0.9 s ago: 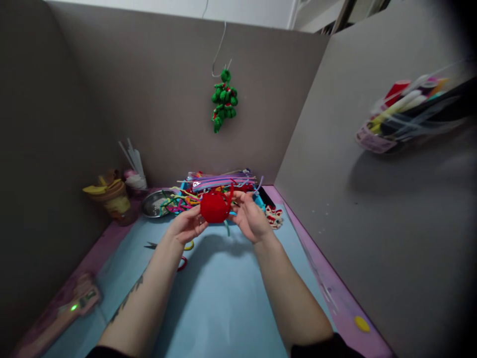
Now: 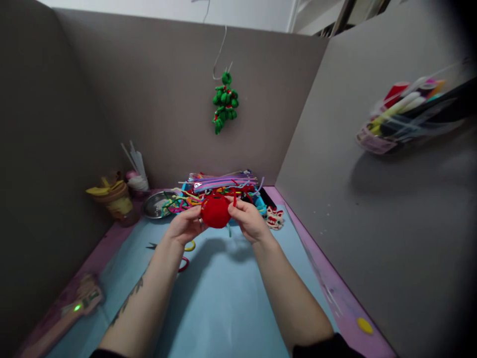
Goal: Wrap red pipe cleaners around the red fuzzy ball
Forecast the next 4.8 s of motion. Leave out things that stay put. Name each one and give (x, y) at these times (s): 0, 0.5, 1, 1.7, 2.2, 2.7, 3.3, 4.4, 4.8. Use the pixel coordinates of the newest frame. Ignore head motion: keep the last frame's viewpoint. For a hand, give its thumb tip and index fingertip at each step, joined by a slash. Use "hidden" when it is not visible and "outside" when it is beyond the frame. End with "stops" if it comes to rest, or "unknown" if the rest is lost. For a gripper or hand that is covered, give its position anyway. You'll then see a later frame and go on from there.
red fuzzy ball with red pipe cleaners attached: (216, 212) (219, 209) (220, 205) (222, 204) (221, 206) (221, 206) (226, 209) (224, 209) (218, 204)
left hand: (204, 210)/(206, 204) (203, 206)/(205, 204) (213, 208)/(212, 211) (219, 215)/(216, 210) (216, 209)/(212, 213) (207, 204)/(206, 205) (212, 211)/(214, 207) (209, 211)/(211, 209) (205, 209)/(211, 199)
right hand: (228, 206)/(227, 212) (229, 202)/(225, 201) (222, 211)/(220, 208) (224, 211)/(220, 212) (222, 212)/(219, 208) (231, 197)/(225, 200) (234, 199)/(229, 198) (231, 201)/(226, 199) (239, 198)/(233, 192)

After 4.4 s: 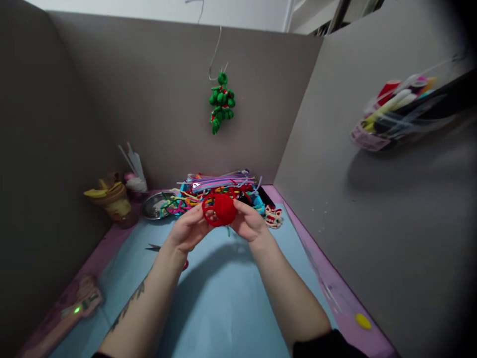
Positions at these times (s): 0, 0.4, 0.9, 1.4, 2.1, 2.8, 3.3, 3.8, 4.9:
red fuzzy ball with red pipe cleaners attached: (221, 209) (216, 204) (214, 204) (209, 212) (210, 208) (212, 208) (224, 197) (210, 199) (209, 202)
left hand: (207, 211)/(209, 209) (203, 209)/(209, 199) (202, 207)/(206, 198) (197, 211)/(200, 199) (197, 205)/(196, 192) (203, 209)/(205, 198) (209, 205)/(204, 196) stops
right hand: (228, 201)/(223, 199) (236, 198)/(230, 192) (231, 201)/(229, 197) (232, 204)/(229, 200) (224, 209)/(223, 206) (221, 207)/(228, 214) (233, 198)/(234, 204) (224, 207)/(226, 203) (225, 208)/(221, 206)

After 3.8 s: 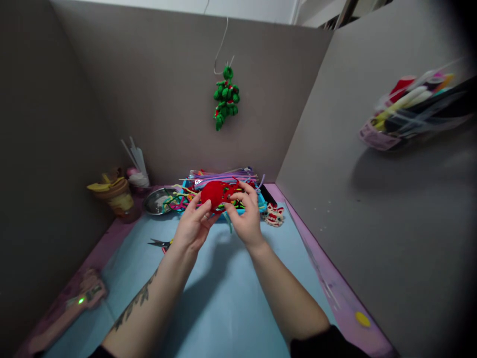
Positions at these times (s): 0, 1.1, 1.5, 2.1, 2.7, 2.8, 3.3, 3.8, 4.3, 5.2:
left hand: (213, 202)/(208, 192) (213, 202)/(205, 191) (216, 203)/(208, 194) (218, 204)/(207, 193) (220, 206)/(206, 193) (219, 205)/(205, 193) (218, 205)/(205, 193) (219, 206)/(201, 191) (224, 209)/(205, 193) (219, 206)/(204, 192)
right hand: (227, 203)/(229, 200) (228, 205)/(224, 203) (227, 205)/(223, 205) (227, 207)/(224, 209) (228, 208)/(225, 212) (227, 208)/(224, 210) (225, 207)/(222, 210) (226, 202)/(226, 202) (226, 203)/(229, 206) (224, 207)/(224, 207)

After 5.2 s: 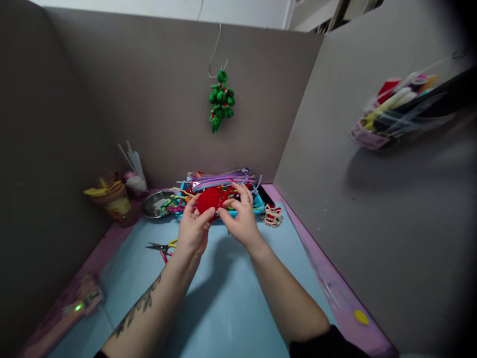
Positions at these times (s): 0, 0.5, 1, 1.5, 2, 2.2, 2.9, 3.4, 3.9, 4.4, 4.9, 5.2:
red fuzzy ball with red pipe cleaners attached: (209, 202) (209, 201) (210, 201) (220, 196) (218, 194) (213, 198) (204, 196) (211, 198) (214, 197) stops
left hand: (216, 208)/(201, 195) (216, 208)/(202, 195) (216, 208)/(204, 195) (209, 202)/(199, 190) (215, 206)/(201, 194) (217, 208)/(199, 195) (209, 205)/(190, 189) (215, 207)/(197, 192) (215, 206)/(203, 192) (216, 207)/(205, 192) (218, 210)/(203, 189) (217, 209)/(198, 190)
right hand: (221, 208)/(221, 209) (222, 210)/(220, 211) (221, 210)/(220, 211) (230, 202)/(229, 204) (225, 207)/(224, 207) (220, 210)/(219, 211) (223, 205)/(228, 198) (229, 199)/(229, 200) (227, 201)/(228, 198) (228, 204)/(229, 204) stops

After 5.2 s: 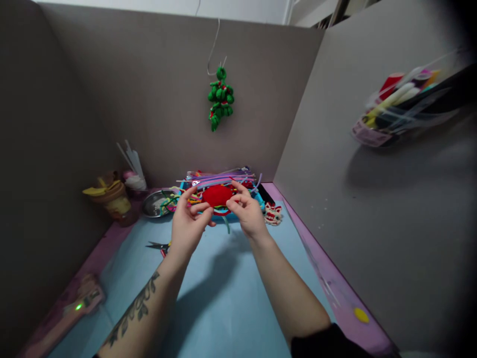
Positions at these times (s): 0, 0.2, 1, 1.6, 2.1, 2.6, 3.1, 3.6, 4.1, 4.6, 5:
left hand: (216, 208)/(198, 189) (214, 205)/(199, 195) (214, 206)/(199, 202) (216, 205)/(211, 206) (213, 202)/(207, 204) (217, 207)/(202, 203) (211, 202)/(197, 203) (209, 203)/(195, 206) (213, 204)/(199, 202) (216, 205)/(204, 204) (217, 206)/(205, 204)
right hand: (227, 201)/(227, 204) (225, 202)/(226, 206) (225, 202)/(226, 206) (231, 197)/(230, 199) (231, 197)/(230, 200) (222, 205)/(221, 207) (217, 210)/(215, 211) (217, 208)/(214, 211) (218, 207)/(216, 211) (221, 205)/(222, 204) (221, 207)/(217, 209)

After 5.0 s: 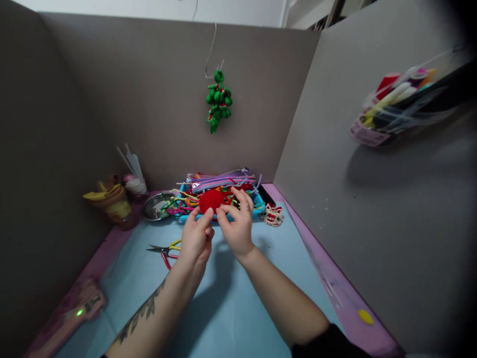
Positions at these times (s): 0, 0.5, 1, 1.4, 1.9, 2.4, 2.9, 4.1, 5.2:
right hand: (221, 209)/(217, 212) (216, 213)/(214, 217) (211, 218)/(215, 219) (216, 218)/(212, 219) (217, 210)/(218, 211) (217, 213)/(216, 213) (218, 211)/(217, 213) (216, 214)/(213, 212) (214, 216)/(214, 215)

